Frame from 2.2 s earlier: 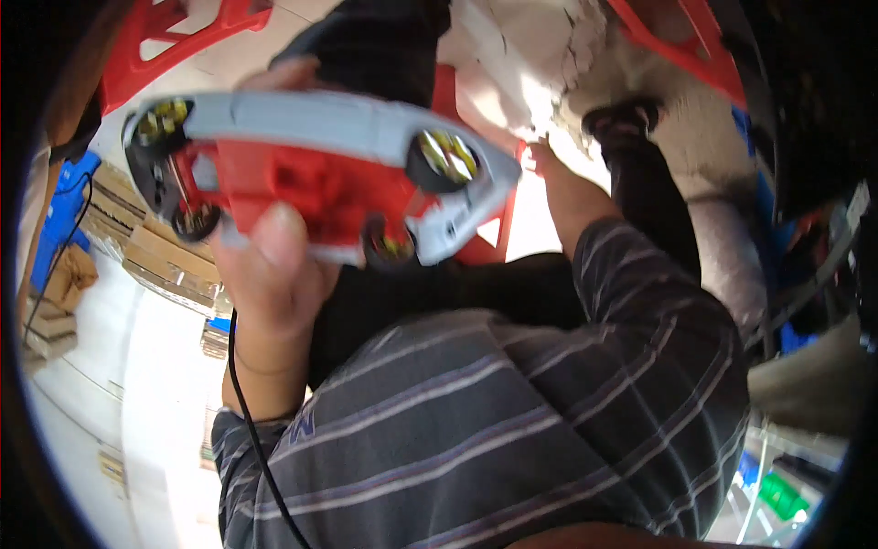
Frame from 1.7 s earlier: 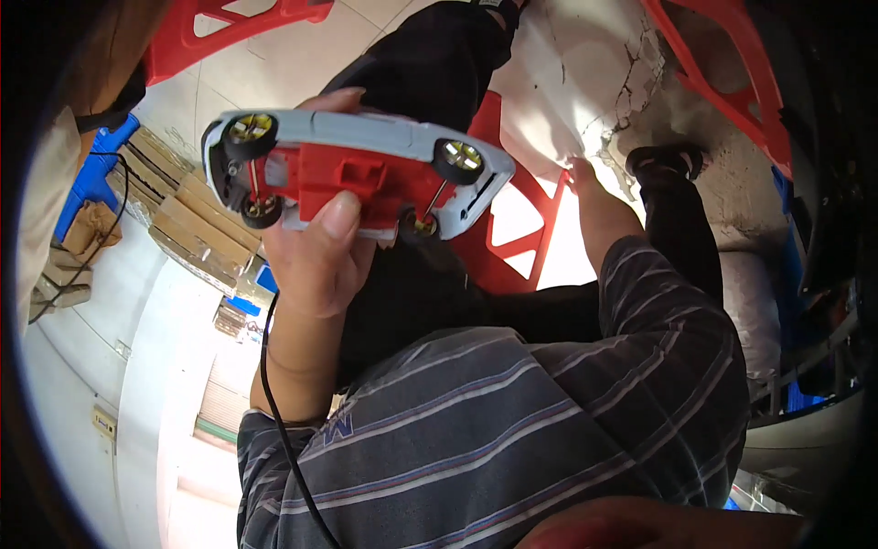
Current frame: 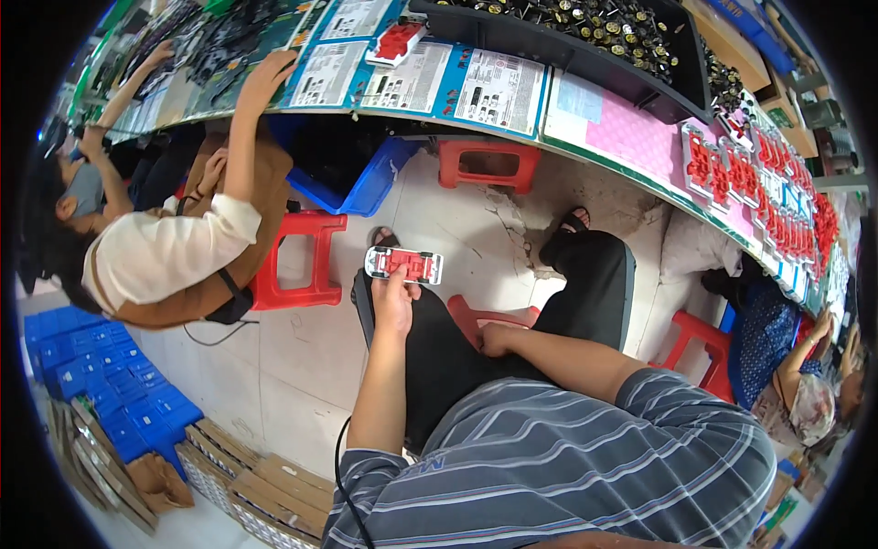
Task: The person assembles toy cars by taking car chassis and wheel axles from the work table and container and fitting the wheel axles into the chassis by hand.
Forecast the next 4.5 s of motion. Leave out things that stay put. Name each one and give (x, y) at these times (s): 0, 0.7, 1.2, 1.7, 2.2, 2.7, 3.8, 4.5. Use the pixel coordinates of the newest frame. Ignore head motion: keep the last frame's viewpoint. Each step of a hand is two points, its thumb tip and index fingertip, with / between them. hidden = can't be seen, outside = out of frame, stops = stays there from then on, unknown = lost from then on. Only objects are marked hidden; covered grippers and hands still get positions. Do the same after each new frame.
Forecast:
white toy car with red chassis: (403, 265) (400, 184) (436, 127) (465, 128) (473, 145) (476, 150) (406, 153) (346, 277)
axle with two black wheels: hidden hidden (485, 237) (562, 148) (537, 162) hidden hidden (522, 233)
left hand: (401, 266)/(402, 260) (395, 176)/(396, 172) (432, 125)/(436, 108) (458, 124)/(468, 119) (468, 137)/(475, 129) (471, 147)/(476, 131) (395, 147)/(401, 134) (327, 280)/(331, 270)
right hand: (482, 353)/(480, 351) (469, 309)/(470, 302) (487, 251)/(487, 245) (533, 190)/(559, 121) (511, 203)/(539, 124) (514, 203)/(538, 128) (491, 260)/(488, 245) (520, 256)/(517, 236)

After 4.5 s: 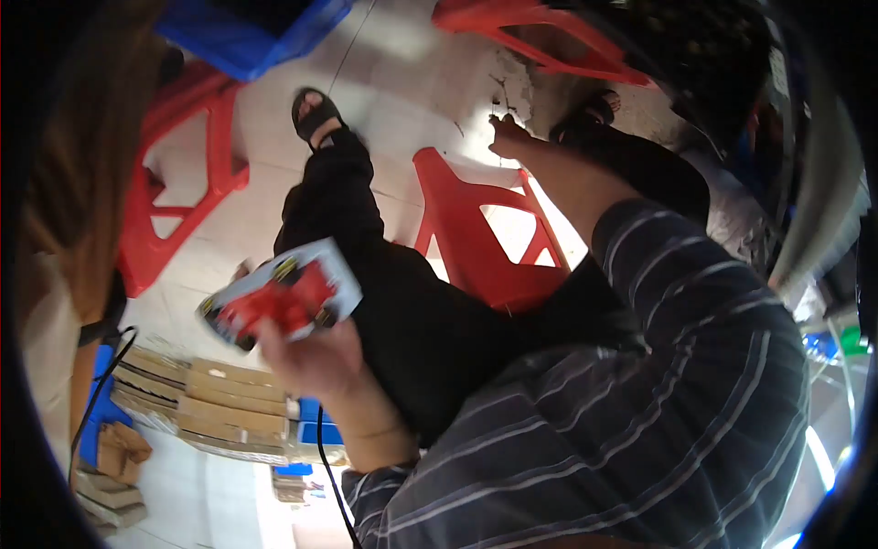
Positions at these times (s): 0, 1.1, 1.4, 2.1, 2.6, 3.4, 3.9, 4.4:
white toy car with red chassis: (280, 295) (252, 333) (423, 325) hidden hidden (833, 413) (828, 412) (829, 377)
axle with two black wheels: (499, 121) (453, 254) (468, 247) (518, 224) (573, 200) (816, 384) (815, 386) (811, 358)
left hand: (253, 332)/(240, 273) (233, 343)/(230, 299) (385, 347)/(385, 271) unknown
right hand: (492, 150)/(490, 121) (452, 276)/(458, 262) (455, 287)/(464, 267) (497, 237)/(492, 206) (563, 242)/(561, 192) (772, 400)/(843, 376) (771, 397)/(843, 381) (768, 374)/(837, 350)

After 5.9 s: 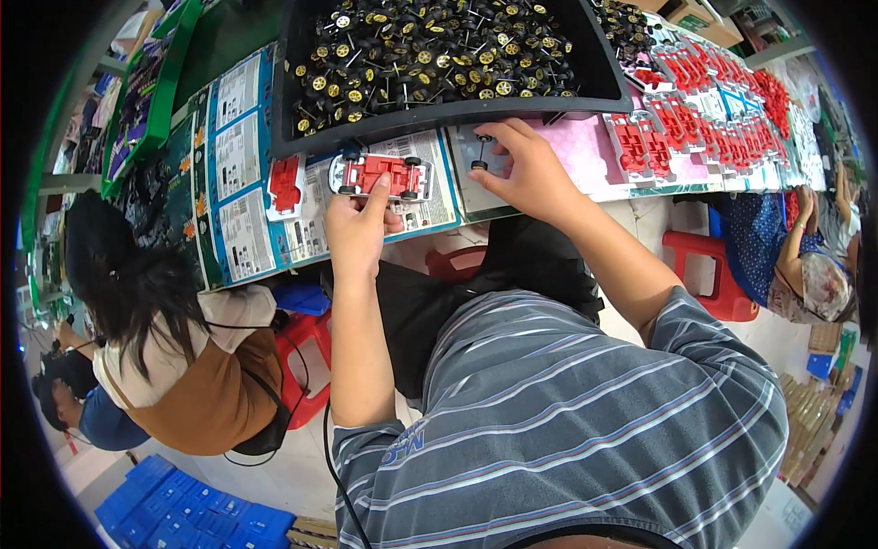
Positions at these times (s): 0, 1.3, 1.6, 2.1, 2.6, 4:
axle with two black wheels: (483, 151) (616, 44) hidden hidden hidden hidden
axle with two black wheels: hidden hidden hidden hidden (332, 81) (415, 213)
left hand: (384, 178)/(387, 187) (354, 197)/(363, 214) (357, 199)/(363, 211) (372, 202)/(369, 209) (375, 205)/(372, 215) (432, 242)/(428, 224)
right hand: (478, 177)/(482, 135) (599, 58)/(616, 24) (585, 57)/(597, 18) (349, 60)/(329, 24) (337, 91)/(328, 66) (429, 245)/(404, 189)

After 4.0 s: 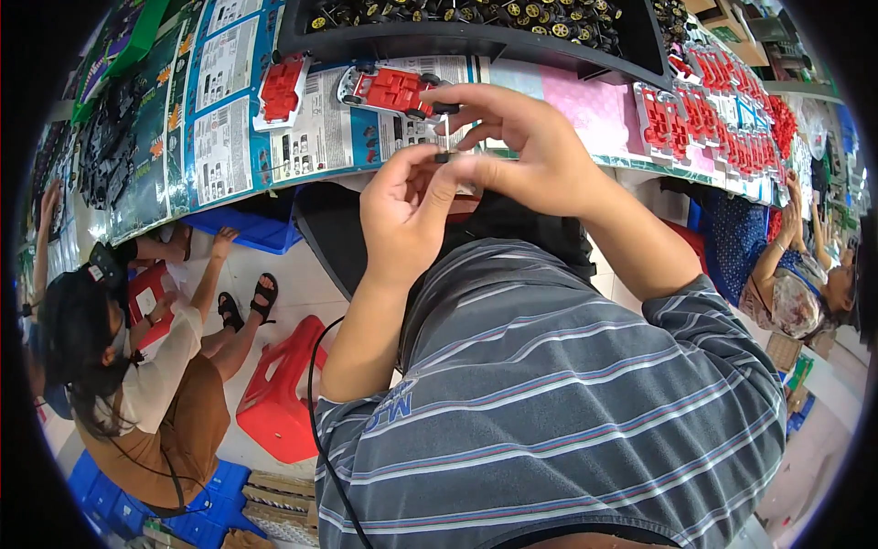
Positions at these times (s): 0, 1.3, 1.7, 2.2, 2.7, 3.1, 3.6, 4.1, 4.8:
white toy car with red chassis: (391, 91) (399, 135) (397, 148) (400, 146) (398, 149) (398, 146) (401, 148) (401, 150) (347, 157)
axle with two black wheels: (446, 133) (464, 130) (466, 143) (469, 143) (467, 146) (465, 144) (465, 146) (465, 147) (493, 100)
left hand: (458, 170)/(451, 152) (404, 153)/(402, 126) (402, 165)/(395, 127) (404, 165)/(397, 128) (404, 165)/(398, 133) (403, 160)/(399, 131) (404, 160)/(403, 132) (406, 165)/(401, 134) (335, 164)/(337, 144)
right hand: (458, 172)/(437, 105) (462, 167)/(457, 99) (464, 179)/(457, 109) (467, 178)/(460, 109) (464, 184)/(456, 114) (461, 186)/(454, 113) (459, 189)/(453, 116) (462, 189)/(453, 117) (481, 131)/(485, 72)

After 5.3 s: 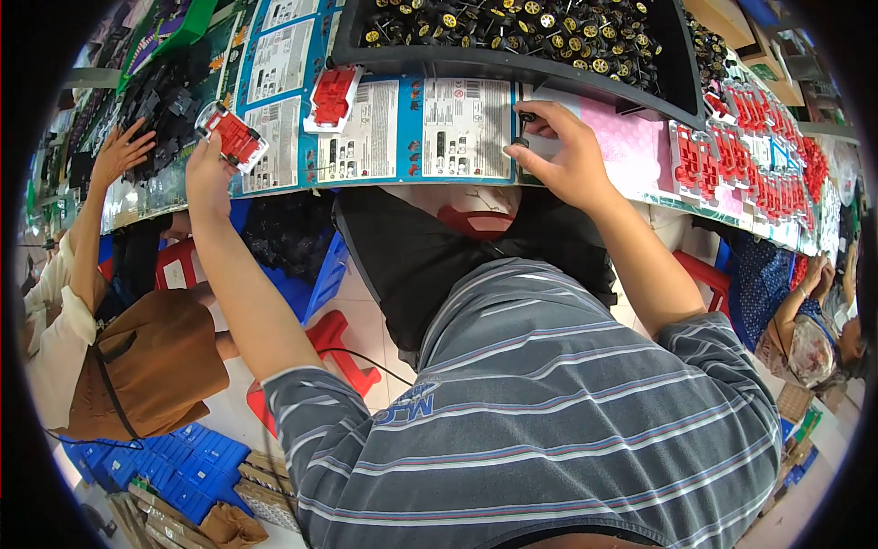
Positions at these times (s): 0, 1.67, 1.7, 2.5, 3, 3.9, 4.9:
white toy car with red chassis: (232, 137) (223, 110) stops
white toy car with red chassis: (332, 97) (395, 179) (399, 177) (462, 177) (496, 166) (464, 159) (519, 208)
axle with two black wheels: (524, 129) (517, 142) (514, 147) (540, 158) (520, 174) (526, 154) (533, 169)
left hand: (213, 133)/(224, 132) (373, 168)/(389, 141) (372, 168)/(388, 140) (442, 185)/(439, 147) (490, 188)/(462, 140) (476, 184)/(436, 126) (494, 211)/(499, 163)
right hand: (514, 153)/(521, 110) (506, 174)/(516, 122) (504, 178)/(513, 125) (530, 191)/(538, 130) (515, 212)/(521, 145) (516, 189)/(527, 125) (512, 192)/(548, 145)

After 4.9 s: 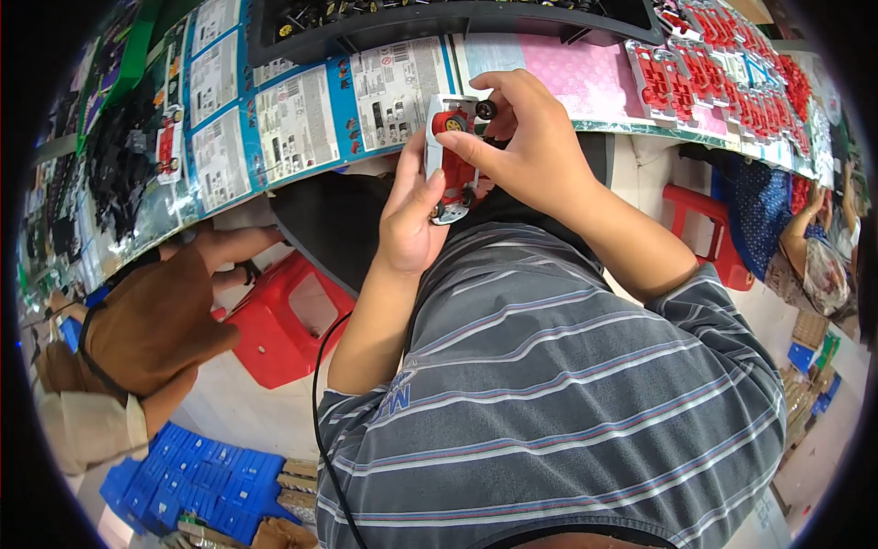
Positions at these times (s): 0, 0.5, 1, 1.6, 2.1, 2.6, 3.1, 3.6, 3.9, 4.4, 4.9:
white toy car with red chassis: (453, 161) (471, 174) (459, 171) (453, 175) (453, 175) (449, 175) (460, 180) (448, 176) (461, 180) (451, 181) (448, 181)
axle with two black wheels: (469, 118) (476, 142) (458, 138) (450, 141) (454, 141) (452, 139) (451, 148) (446, 145) (450, 148) (449, 149) (444, 141)
left hand: (436, 171)/(438, 122) (455, 183)/(454, 136) (438, 183)/(444, 133) (427, 183)/(442, 136) (427, 184)/(448, 138) (420, 181)/(441, 136) (433, 187)/(449, 139) (426, 187)/(440, 130) (451, 191)/(446, 133) (421, 186)/(440, 133) (411, 182)/(440, 135)
right hand: (451, 147)/(482, 90) (461, 167)/(487, 100) (480, 149)/(476, 134) (481, 157)/(473, 133) (485, 156)/(474, 132) (476, 159)/(469, 128) (468, 159)/(459, 142) (462, 169)/(462, 136) (453, 169)/(457, 141) (464, 176)/(464, 134) (465, 163)/(461, 137)

